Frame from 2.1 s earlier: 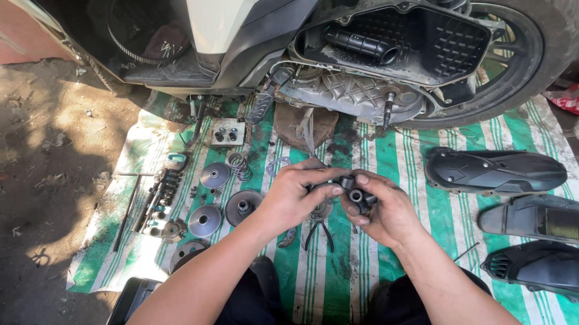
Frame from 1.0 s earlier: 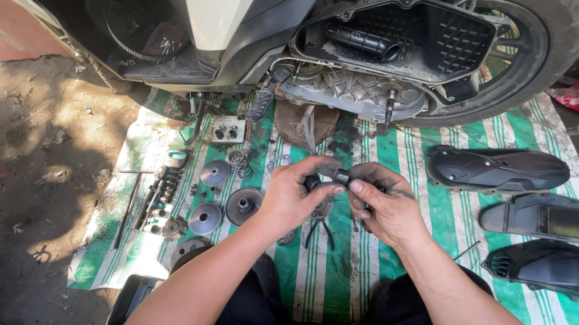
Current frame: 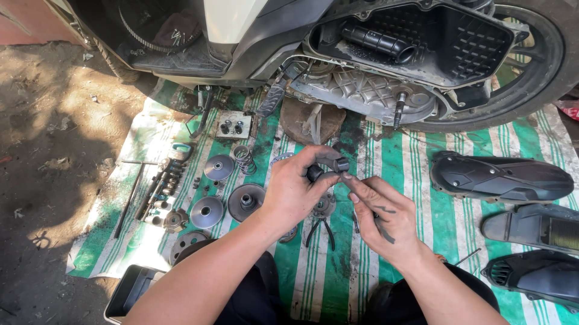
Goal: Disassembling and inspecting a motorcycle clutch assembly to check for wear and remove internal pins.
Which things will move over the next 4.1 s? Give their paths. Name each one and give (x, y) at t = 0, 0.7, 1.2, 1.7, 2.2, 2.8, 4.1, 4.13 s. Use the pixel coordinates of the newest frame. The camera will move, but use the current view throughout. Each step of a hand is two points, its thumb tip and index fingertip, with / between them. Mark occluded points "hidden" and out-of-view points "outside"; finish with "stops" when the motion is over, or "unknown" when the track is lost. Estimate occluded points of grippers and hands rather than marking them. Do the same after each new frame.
handful of black roller weights: (315, 172) (306, 181) (331, 192) (317, 178) (321, 181) (321, 180) (318, 186) (318, 186)
handful of black roller weights: hidden (359, 196) (347, 207) (370, 203) hidden hidden hidden hidden
black roller weight with metal core: hidden hidden (352, 191) (350, 174) (352, 177) stops
left hand: (337, 176)/(336, 155) (324, 161)/(327, 152) (348, 203)/(352, 188) (347, 185)/(351, 162) (351, 189)/(352, 162) (354, 190)/(353, 163) (351, 187)/(351, 171) (350, 187)/(350, 170)
right hand: (356, 190)/(343, 178) (408, 151)/(343, 167) (393, 156)/(332, 171) (362, 179)/(355, 172) (359, 186)/(358, 172) stops

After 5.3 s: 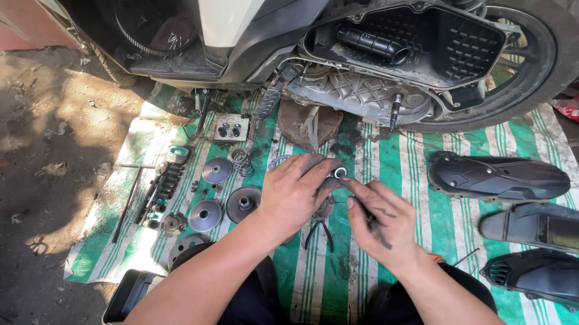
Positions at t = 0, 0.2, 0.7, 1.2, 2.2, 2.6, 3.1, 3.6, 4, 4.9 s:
black roller weight with metal core: hidden hidden (363, 188) (349, 187) stops
left hand: (341, 177)/(338, 162) (341, 174)/(336, 161) (332, 169)/(334, 161) (333, 174)/(336, 170) (339, 188)/(343, 172) (341, 188)/(344, 174) (343, 193)/(347, 178) stops
right hand: (352, 194)/(343, 179) (351, 195)/(339, 175) (375, 194)/(356, 169) (352, 193)/(347, 176) (353, 193)/(355, 177) (356, 191)/(357, 178) (350, 200)/(356, 181) (352, 195)/(358, 182) (353, 193)/(356, 182) (358, 188)/(355, 179)

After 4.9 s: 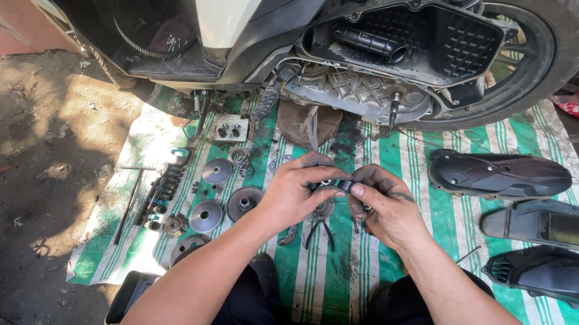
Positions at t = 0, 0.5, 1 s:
handful of black roller weights: (320, 184) (298, 176) (297, 173)
left hand: (344, 191)/(348, 176) (308, 148)/(310, 148) (301, 147)/(303, 147)
right hand: (358, 187)/(355, 179) (352, 197)/(346, 177) (363, 183)/(354, 163)

